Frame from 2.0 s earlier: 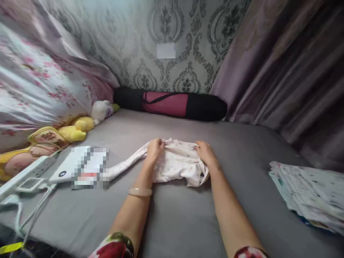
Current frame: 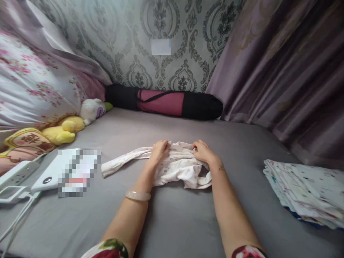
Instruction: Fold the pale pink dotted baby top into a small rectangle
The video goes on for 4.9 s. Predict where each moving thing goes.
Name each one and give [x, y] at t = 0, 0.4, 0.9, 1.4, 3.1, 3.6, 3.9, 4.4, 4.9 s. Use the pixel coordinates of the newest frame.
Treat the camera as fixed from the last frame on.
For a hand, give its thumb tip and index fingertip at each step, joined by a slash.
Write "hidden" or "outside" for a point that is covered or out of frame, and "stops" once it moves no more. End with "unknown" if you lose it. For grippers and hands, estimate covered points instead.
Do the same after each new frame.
pale pink dotted baby top: [180, 165] [180, 164] [178, 164] [176, 160] [197, 123] [195, 156] [197, 136] [190, 160] [190, 135]
left hand: [169, 145]/[168, 150] [168, 144]/[166, 149] [174, 146]/[169, 148] [167, 141]/[160, 147] unknown
right hand: [197, 151]/[192, 150] [198, 147]/[197, 145] [196, 145]/[194, 144] [201, 143]/[199, 143] [241, 87]/[238, 88] [240, 116]/[236, 117] [242, 132]/[238, 127] [239, 126]/[242, 126] [233, 99]/[230, 104]

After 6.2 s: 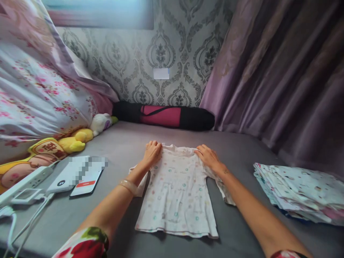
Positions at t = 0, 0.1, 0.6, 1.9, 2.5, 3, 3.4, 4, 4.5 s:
pale pink dotted baby top: [177, 186] [177, 185] [177, 172] [177, 167] [179, 168] [179, 163] [175, 165] stops
left hand: [161, 148]/[161, 149] [162, 148]/[161, 148] [163, 141]/[163, 142] [176, 147]/[174, 142] [178, 148]/[181, 144] [196, 153]/[198, 150] [198, 153]/[199, 150] [199, 154]/[199, 148] [201, 154]/[199, 148]
right hand: [196, 151]/[197, 152] [195, 151]/[196, 153] [193, 145]/[194, 146] [182, 147]/[184, 142] [216, 174]/[218, 169] [234, 157]/[224, 151] [241, 164]/[236, 163] [240, 161]/[238, 155] [241, 168]/[236, 164]

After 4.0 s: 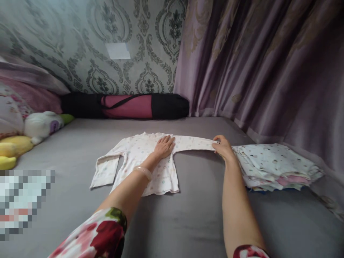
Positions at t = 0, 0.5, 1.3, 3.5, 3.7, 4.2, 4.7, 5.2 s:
left hand: [174, 144]/[174, 138] [175, 144]/[174, 138] [173, 146]/[174, 138] [107, 168]/[100, 170] [105, 171]/[100, 172] [80, 163]/[86, 157] [84, 155]/[89, 151] [75, 154]/[69, 155]
right hand: [213, 146]/[211, 139] [214, 152]/[210, 149] [173, 143]/[176, 138] [135, 141]/[142, 135] [130, 142]/[134, 135] [127, 144]/[130, 139] [121, 146]/[126, 139] [120, 148]/[126, 140]

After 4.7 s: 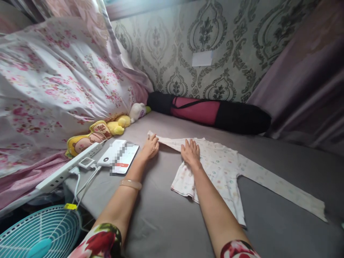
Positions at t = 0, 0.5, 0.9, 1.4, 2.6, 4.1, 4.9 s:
left hand: [158, 142]/[160, 141] [151, 139]/[147, 138] [151, 134]/[149, 133] [159, 135]/[160, 133] [160, 139]/[159, 135] [179, 163]/[175, 160] [183, 180]/[174, 181]
right hand: [183, 146]/[187, 140] [182, 146]/[186, 141] [186, 145]/[189, 140] [183, 147]/[185, 141] [184, 146]/[188, 141] [183, 194]/[183, 177] [241, 210]/[244, 214]

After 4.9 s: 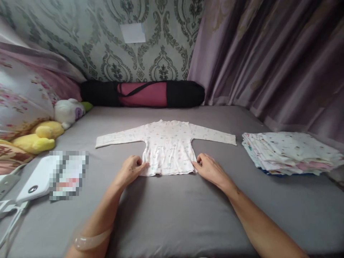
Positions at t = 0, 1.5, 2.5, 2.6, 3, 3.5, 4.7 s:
left hand: [148, 163]/[141, 167] [156, 170]/[165, 165] [138, 151]/[141, 152] [136, 148]/[139, 147] [139, 140]/[137, 137] [135, 135]/[137, 134] [142, 138]/[140, 136]
right hand: [196, 162]/[198, 163] [168, 152]/[170, 142] [147, 161]/[149, 148] [145, 165]/[146, 152] [153, 153]/[153, 143] [150, 140]/[154, 132] [188, 136]/[184, 138]

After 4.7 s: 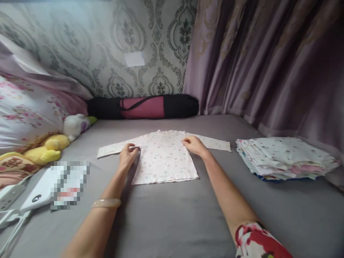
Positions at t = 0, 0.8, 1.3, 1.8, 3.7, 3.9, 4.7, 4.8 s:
left hand: [140, 147]/[139, 146] [193, 174]/[197, 169] [195, 176]/[198, 173] unknown
right hand: [182, 144]/[180, 146] [194, 144]/[191, 145] [197, 143]/[192, 144] [170, 155]/[170, 146] [189, 189]/[182, 177] [204, 164]/[198, 165] [222, 141]/[222, 139] [219, 137]/[219, 136]

